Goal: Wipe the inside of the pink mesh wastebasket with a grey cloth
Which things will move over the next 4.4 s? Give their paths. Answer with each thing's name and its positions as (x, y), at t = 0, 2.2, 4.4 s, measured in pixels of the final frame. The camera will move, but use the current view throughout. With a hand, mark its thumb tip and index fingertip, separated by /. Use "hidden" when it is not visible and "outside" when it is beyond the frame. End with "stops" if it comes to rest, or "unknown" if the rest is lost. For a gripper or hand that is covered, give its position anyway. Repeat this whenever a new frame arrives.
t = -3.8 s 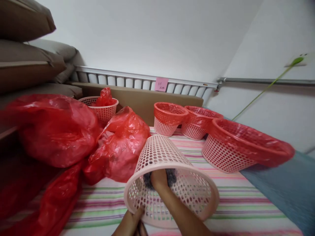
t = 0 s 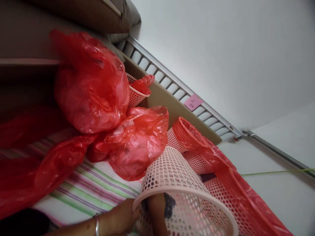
pink mesh wastebasket: (178, 193) (175, 187) (177, 192)
left hand: (143, 210)/(144, 215) (138, 203)/(144, 208) (137, 209)/(142, 212)

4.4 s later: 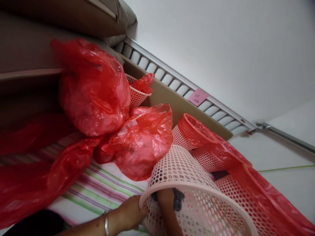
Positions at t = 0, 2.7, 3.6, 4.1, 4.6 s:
grey cloth: hidden (170, 214) (171, 200) (171, 198) (171, 195)
left hand: (146, 209)/(151, 212) (151, 207)/(153, 204) (153, 200)/(154, 202) stops

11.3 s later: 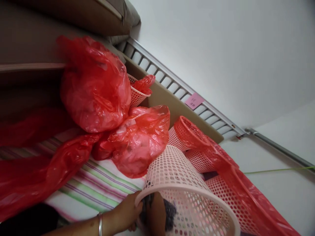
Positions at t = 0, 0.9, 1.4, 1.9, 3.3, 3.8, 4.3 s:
pink mesh wastebasket: (180, 191) (179, 188) (179, 186) (180, 189) (178, 186) (177, 184) (179, 190)
grey cloth: hidden hidden hidden (162, 200) hidden hidden (161, 211)
left hand: (144, 203)/(147, 201) (144, 200)/(146, 204) (147, 199)/(147, 209) (149, 199)/(147, 201) (145, 197)/(151, 200) (146, 201)/(155, 202) (142, 204)/(148, 201)

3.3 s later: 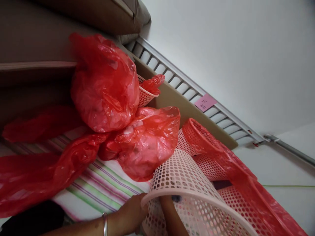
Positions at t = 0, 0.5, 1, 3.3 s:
grey cloth: hidden hidden (167, 220) (171, 202)
left hand: (151, 204)/(158, 209) (153, 209)/(163, 212) (148, 211)/(154, 208) (154, 205)/(153, 214)

